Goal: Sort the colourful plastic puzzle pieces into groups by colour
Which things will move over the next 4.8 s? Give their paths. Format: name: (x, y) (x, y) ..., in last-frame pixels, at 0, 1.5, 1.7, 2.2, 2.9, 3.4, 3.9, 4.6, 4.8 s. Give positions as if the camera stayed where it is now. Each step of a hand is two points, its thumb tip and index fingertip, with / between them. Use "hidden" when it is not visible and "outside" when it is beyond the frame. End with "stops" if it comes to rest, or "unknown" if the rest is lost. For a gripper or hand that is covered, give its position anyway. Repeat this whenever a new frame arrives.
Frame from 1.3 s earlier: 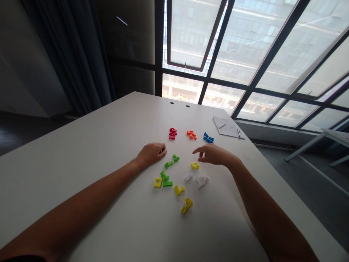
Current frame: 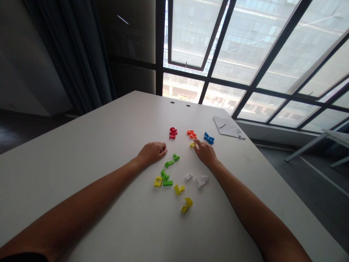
yellow T-shaped puzzle piece: (179, 189) (180, 180) (186, 163) (193, 149) stops
long yellow puzzle piece: (187, 205) (187, 205) (187, 205) (187, 205) (187, 205) (187, 205) (186, 178) (196, 149) (194, 153)
right hand: (195, 147)/(194, 141) (185, 182)/(182, 181) (192, 165)/(189, 164) (196, 151)/(196, 151) (198, 157)/(195, 156) (195, 207)/(183, 193) (186, 184)/(179, 177) (198, 152)/(197, 149) (197, 154)/(197, 155)

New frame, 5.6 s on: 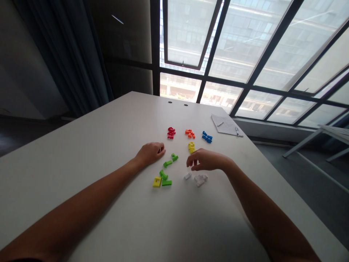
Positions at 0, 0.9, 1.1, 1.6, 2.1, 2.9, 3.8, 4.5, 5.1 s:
small white puzzle piece: (188, 176) (213, 146) (212, 147) (211, 147) (211, 148) (211, 148) (211, 148) (211, 148) hidden
white puzzle piece: (204, 178) (204, 178) (204, 178) (204, 178) (204, 178) (214, 150) (216, 150) (216, 150) hidden
white puzzle piece: (198, 181) (198, 181) (198, 181) (198, 181) (198, 181) (198, 181) (198, 181) (198, 181) (206, 153)
right hand: (193, 170)/(189, 169) (212, 147)/(212, 146) (213, 148)/(213, 147) (211, 148)/(211, 146) (208, 179)/(201, 171) (215, 154)/(213, 150) (216, 144)/(217, 146) (195, 176)/(197, 170) (207, 153)/(206, 152)

